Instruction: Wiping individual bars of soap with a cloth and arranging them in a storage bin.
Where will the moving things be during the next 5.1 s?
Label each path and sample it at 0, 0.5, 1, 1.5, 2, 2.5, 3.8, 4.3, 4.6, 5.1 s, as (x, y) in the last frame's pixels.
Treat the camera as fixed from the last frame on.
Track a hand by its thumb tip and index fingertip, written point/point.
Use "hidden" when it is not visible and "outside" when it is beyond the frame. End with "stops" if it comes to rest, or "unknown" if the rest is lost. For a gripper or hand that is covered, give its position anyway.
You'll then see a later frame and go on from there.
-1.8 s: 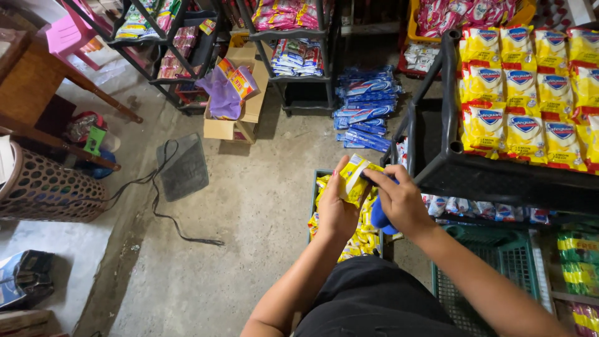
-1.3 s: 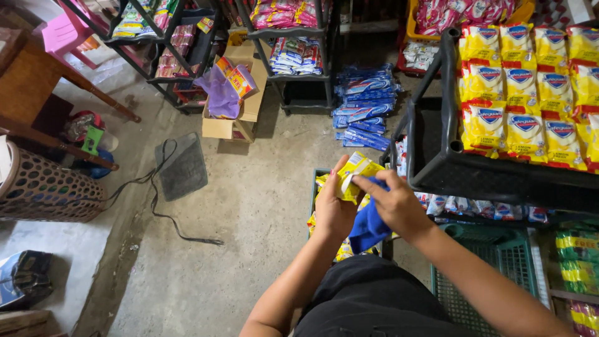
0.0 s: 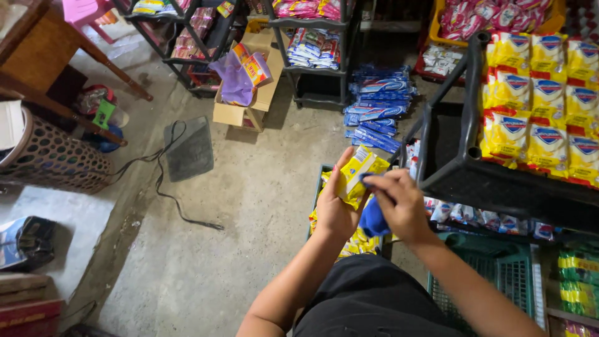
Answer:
blue cloth: (373, 215) (339, 223) (275, 254) (267, 295) (293, 241) (367, 198) (404, 230) (399, 250) (462, 252) outside
yellow soap pack: (361, 174) (307, 179) (235, 241) (204, 281) (259, 207) (346, 168) (390, 162) (415, 194) (467, 198) outside
left hand: (336, 167)/(346, 150) (285, 185)/(288, 160) (205, 273)/(201, 230) (172, 328)/(165, 283) (222, 229)/(228, 194) (320, 165)/(334, 143) (401, 206)/(404, 165) (416, 226)/(426, 181) (493, 189)/(506, 145) outside
right hand: (371, 189)/(364, 179) (331, 200)/(313, 190) (273, 236)/(253, 245) (259, 280)/(240, 294) (288, 229)/(269, 236) (374, 175)/(356, 160) (421, 180)/(396, 178) (414, 221)/(416, 195) (465, 219)/(474, 198) outside

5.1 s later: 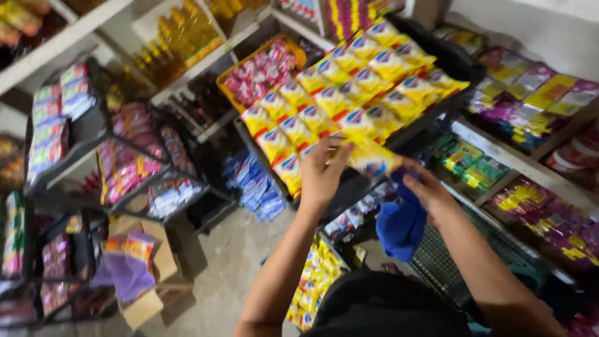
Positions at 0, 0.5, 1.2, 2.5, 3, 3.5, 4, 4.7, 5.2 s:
blue cloth: (402, 221) (418, 201) (426, 164) (403, 167) (409, 170) (416, 177) (410, 228) (305, 319) (309, 333)
yellow soap pack: (371, 157) (422, 136) (387, 120) (371, 126) (372, 127) (370, 109) (370, 109) hidden hidden
left hand: (348, 149)/(345, 147) (417, 159)/(408, 157) (377, 96)/(378, 89) (386, 128)/(378, 115) (382, 129)/(377, 109) (366, 96)/(360, 76) (313, 231)/(315, 224) (322, 329)/(312, 323) (328, 336)/(310, 335)
right hand: (393, 180)/(391, 164) (427, 140)/(418, 148) (396, 135)/(400, 113) (387, 135)/(391, 120) (390, 136)/(393, 122) (420, 146)/(413, 129) (365, 221)/(352, 217) (294, 278)/(297, 264) (304, 309)/(319, 309)

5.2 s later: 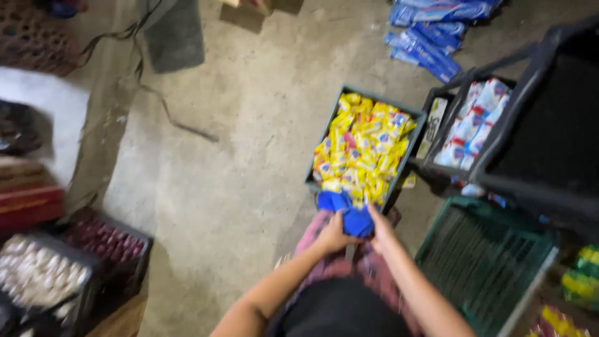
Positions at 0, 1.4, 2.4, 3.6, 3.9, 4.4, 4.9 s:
blue cloth: (348, 213) (365, 149) (401, 200) outside outside outside outside
strip of yellow soap packs: hidden (358, 111) (410, 163) outside outside outside outside
left hand: (360, 242)/(346, 213) (359, 138)/(355, 140) (387, 149)/(381, 152) outside/(238, 335) outside outside outside
right hand: (368, 201)/(371, 206) (367, 146)/(371, 132) (420, 173)/(425, 139) outside/(397, 317) outside outside outside/(233, 327)

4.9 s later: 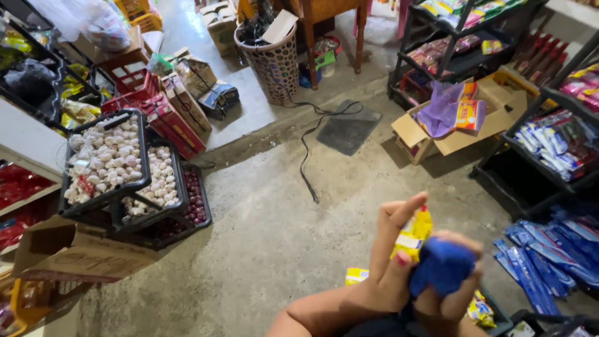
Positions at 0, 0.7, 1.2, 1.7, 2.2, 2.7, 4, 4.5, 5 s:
blue cloth: (442, 266) (499, 268) (496, 302) (441, 235) (547, 238) outside hidden outside outside
strip of yellow soap packs: (413, 236) (465, 250) (505, 249) (463, 205) (485, 262) (568, 294) outside outside (472, 249)
left hand: (406, 254)/(421, 199) (469, 260)/(488, 216) (498, 255)/(531, 223) (443, 196)/(486, 195) (486, 231)/(499, 254) (557, 257)/outside (473, 308)/(454, 299) (453, 242)/(483, 257) (469, 173)/(458, 141)
right hand: (426, 277)/(450, 246) (489, 276)/(534, 254) (470, 295)/(499, 295) (431, 232)/(440, 229) (523, 237)/(544, 239) (502, 267)/(514, 291) unknown

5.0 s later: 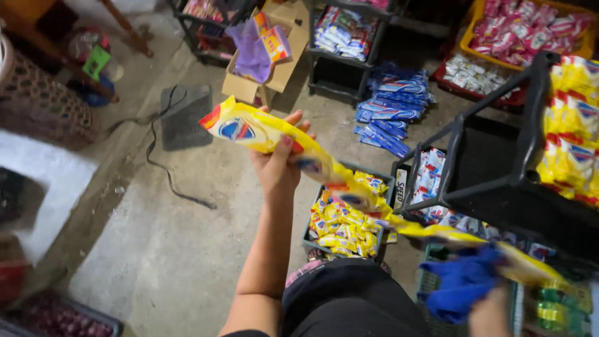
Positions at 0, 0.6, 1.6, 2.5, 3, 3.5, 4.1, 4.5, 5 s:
blue cloth: (461, 284) (400, 250) (397, 255) (404, 175) (385, 178) (389, 172) (372, 184) (366, 176) (345, 187)
strip of yellow soap packs: (337, 178) (367, 167) (386, 197) (388, 196) (384, 185) (377, 203) (371, 184) (354, 182) (333, 189)
left hand: (287, 139)/(261, 109) (398, 169)/(383, 153) (389, 166)/(400, 168) (369, 155)/(404, 164) (368, 139)/(406, 159) (359, 167)/(396, 173) (343, 153)/(388, 171) (331, 168)/(368, 172) (300, 167)/(358, 166)
right hand: (454, 236)/(431, 242) (391, 222)/(393, 207) (389, 224)/(388, 219) (393, 169)/(411, 175) (374, 177)/(387, 197) (386, 168)/(398, 185) (361, 189)/(373, 204) (362, 172)/(376, 190) (341, 184)/(362, 199)

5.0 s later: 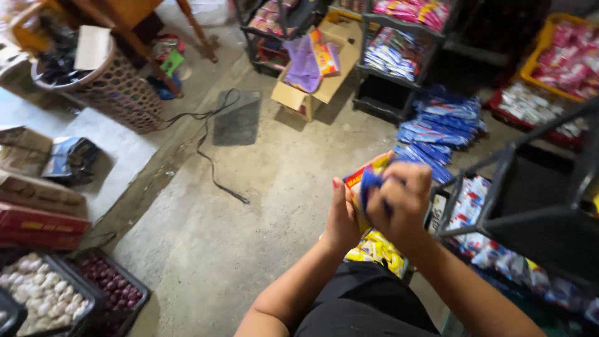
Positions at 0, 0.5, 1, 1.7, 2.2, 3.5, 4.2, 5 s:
blue cloth: (372, 189) (336, 203) (326, 198) (280, 228) (275, 240) (312, 240) (323, 201) (427, 223)
strip of yellow soap packs: (360, 190) (325, 187) (302, 217) (252, 237) (243, 240) (293, 227) (330, 182) (387, 160)
left hand: (331, 166)/(387, 171) (304, 207)/(338, 164) (287, 229)/(324, 174) (262, 251)/(265, 197) (244, 264)/(247, 205) (259, 251)/(304, 195) (282, 190)/(332, 176) (371, 125)/(396, 106)
right hand: (368, 185)/(388, 202) (316, 231)/(323, 220) (311, 214)/(327, 197) (272, 233)/(273, 223) (265, 259)/(268, 257) (300, 259)/(306, 261) (312, 212)/(315, 211) (397, 217)/(397, 199)

